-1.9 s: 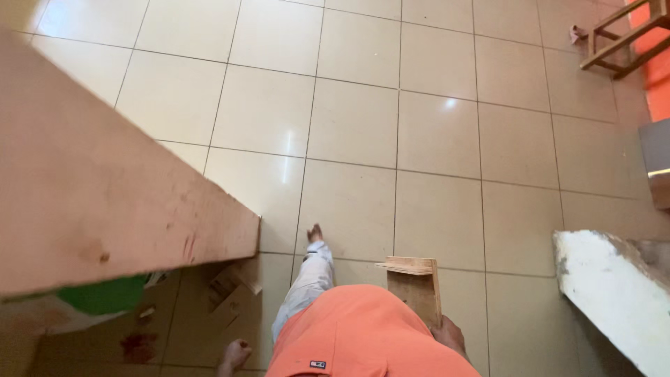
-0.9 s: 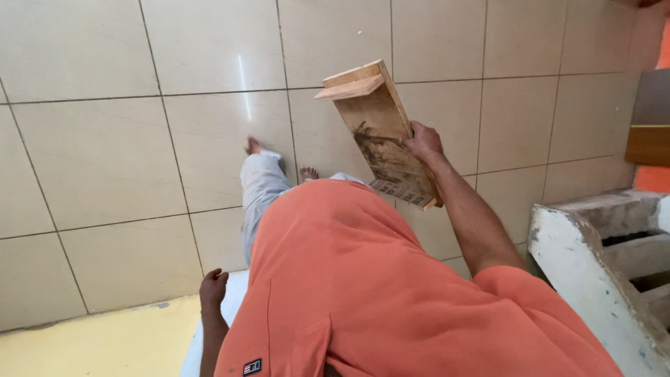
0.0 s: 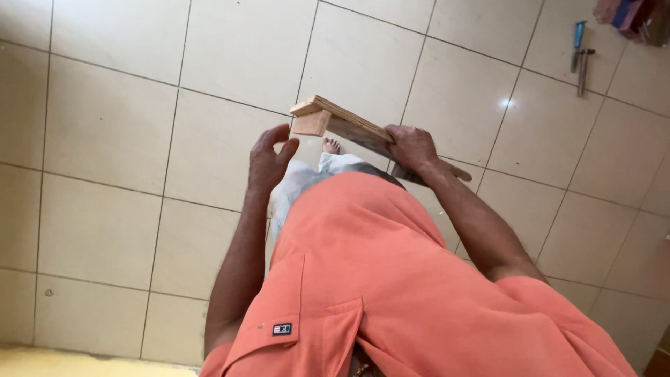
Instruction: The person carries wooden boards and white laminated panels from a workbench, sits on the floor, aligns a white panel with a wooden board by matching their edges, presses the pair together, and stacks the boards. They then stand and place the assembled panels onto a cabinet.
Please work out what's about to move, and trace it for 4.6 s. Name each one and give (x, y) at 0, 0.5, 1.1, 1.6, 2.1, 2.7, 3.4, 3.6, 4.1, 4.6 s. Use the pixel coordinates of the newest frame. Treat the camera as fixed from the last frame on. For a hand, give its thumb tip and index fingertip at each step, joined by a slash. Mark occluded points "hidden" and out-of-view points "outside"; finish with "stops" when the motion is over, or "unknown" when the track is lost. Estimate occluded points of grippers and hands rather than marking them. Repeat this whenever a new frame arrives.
low wooden stool: (366, 136) (314, 2) outside outside outside outside outside stops
left hand: (296, 142)/(286, 128) outside outside outside outside outside outside outside outside outside
right hand: (387, 144)/(388, 134) (321, 8)/(319, 2) outside outside outside outside outside outside outside outside

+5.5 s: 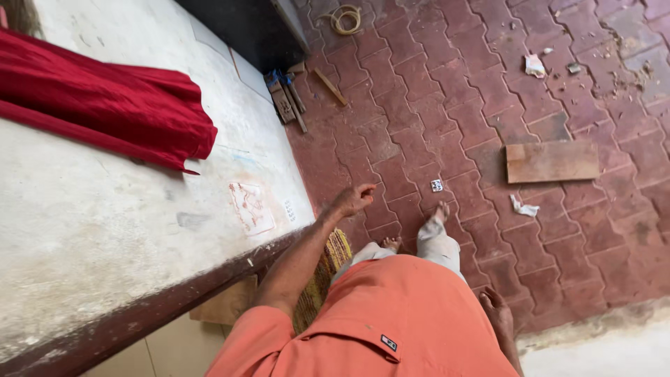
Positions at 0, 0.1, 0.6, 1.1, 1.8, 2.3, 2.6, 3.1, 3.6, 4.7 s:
left hand: (380, 197)/(381, 181) (376, 173)/(377, 161) (375, 198)/(374, 197) (325, 9)/(315, 1) (356, 57)/(352, 57) outside/(299, 1) outside outside outside outside
right hand: (474, 289)/(477, 282) (489, 265)/(489, 259) (529, 108)/(534, 102) (470, 31)/(468, 31) outside outside outside outside outside outside

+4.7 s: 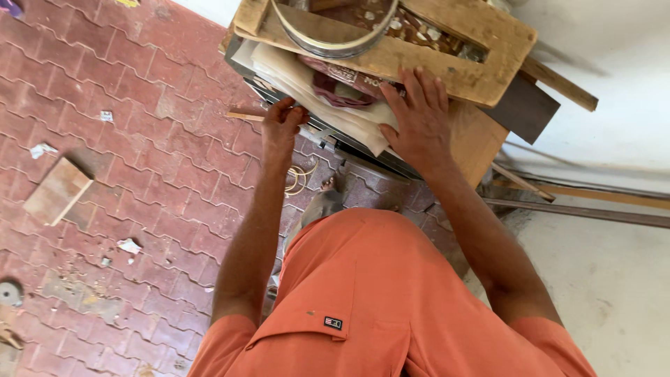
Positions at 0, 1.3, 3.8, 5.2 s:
white laminated panel: (433, 183) (433, 183) hidden (355, 161)
orange wood-grain veneer sheet: (473, 141) (473, 141) (473, 141) (430, 168)
pile of boards, plastic wrap and metal ring: (366, 52) (388, 33) (508, 23) hidden
left hand: (299, 112)/(293, 102) (346, 118)/(345, 105) (450, 59)/(419, 27) (366, 134)/(358, 127)
right hand: (382, 128)/(386, 86) (388, 71)/(391, 62) outside unknown

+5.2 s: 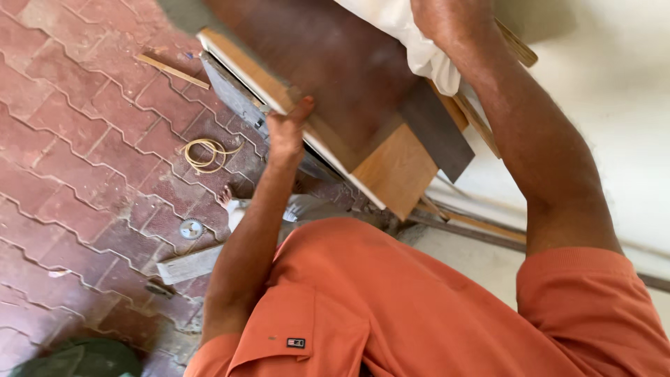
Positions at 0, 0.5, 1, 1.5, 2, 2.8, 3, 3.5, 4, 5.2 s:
white laminated panel: (293, 124) (283, 132) (284, 131) (284, 131) (230, 137) (175, 205) (130, 238) outside outside outside
orange wood-grain veneer sheet: (366, 157) (357, 169) (361, 174) (306, 132) (272, 126) (219, 145) (162, 150) (3, 148) outside (291, 185)
pile of boards, plastic wrap and metal ring: hidden hidden (337, 74) (361, 95) (349, 84) (353, 82) (367, 100) (319, 28) stops
left hand: (310, 100)/(302, 91) (287, 129)/(294, 124) (293, 127)/(299, 121) (293, 126)/(296, 122) (263, 160)/(267, 157) (207, 201)/(207, 194) (145, 224)/(131, 203) (24, 225)/(9, 211) outside outside

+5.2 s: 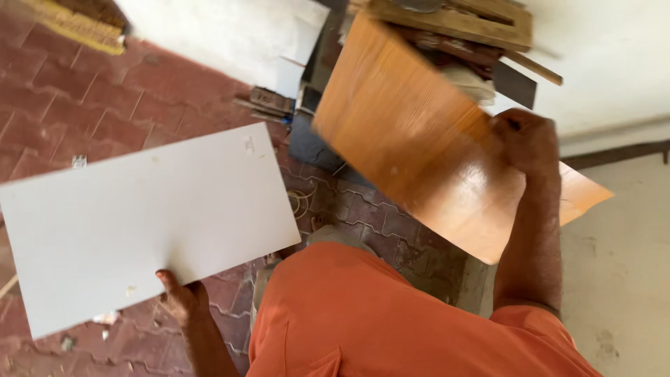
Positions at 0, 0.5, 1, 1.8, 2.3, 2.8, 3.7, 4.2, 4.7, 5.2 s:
white laminated panel: (150, 225) (178, 184) (185, 225) (190, 212) (177, 206) (127, 246) (27, 208) outside (20, 100) (80, 124)
orange wood-grain veneer sheet: (434, 147) (467, 81) (479, 46) (550, 33) outside (446, 16) stops
left hand: (158, 274)/(163, 258) (174, 232)/(181, 221) (194, 269)/(202, 260) (199, 255)/(194, 244) (192, 253)/(177, 250) (135, 283)/(141, 277) (14, 238)/(25, 238) outside (9, 123)/(12, 125) (48, 140)/(52, 141)
right hand: (496, 123)/(497, 124) (553, 41)/(554, 39) (405, 104)/(405, 44) (456, 16)/(447, 7) (449, 50)/(452, 11) (435, 79)/(447, 30) (295, 219)/(301, 207) (216, 153)/(223, 141) (273, 184)/(287, 179) (255, 174)/(265, 168)

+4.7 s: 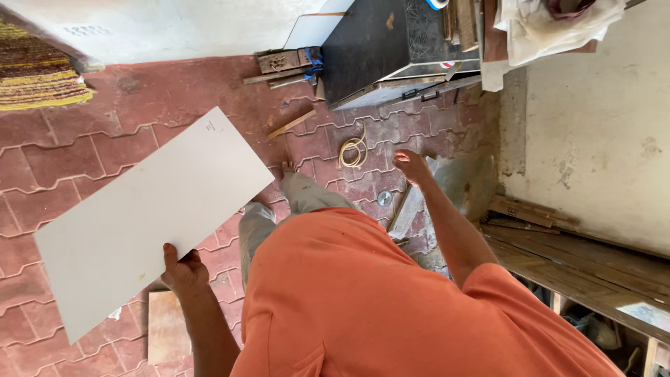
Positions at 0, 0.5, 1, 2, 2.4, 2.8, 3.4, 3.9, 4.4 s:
white laminated panel: (152, 220) (201, 204) (238, 214) (279, 230) (271, 223) (266, 219) (237, 227) (213, 255) (187, 232)
pair of white and wood-grain laminate sheets: (317, 21) (317, 21) (317, 21) (332, 21) (327, 18) (267, 28) (136, 36) (148, 80) (177, 93)
left hand: (169, 244)/(165, 243) (201, 235)/(197, 233) (254, 226)/(253, 228) (305, 236)/(298, 239) (301, 226)/(294, 230) (296, 225)/(290, 229) (268, 227)/(264, 231) (252, 240)/(249, 250) (238, 221)/(239, 225)
right hand: (390, 160)/(392, 148) (367, 158)/(365, 147) (349, 121)/(346, 106) (332, 37)/(329, 30) (339, 25)/(339, 22) (312, 3)/(312, 2) outside outside (203, 4)/(212, 1)

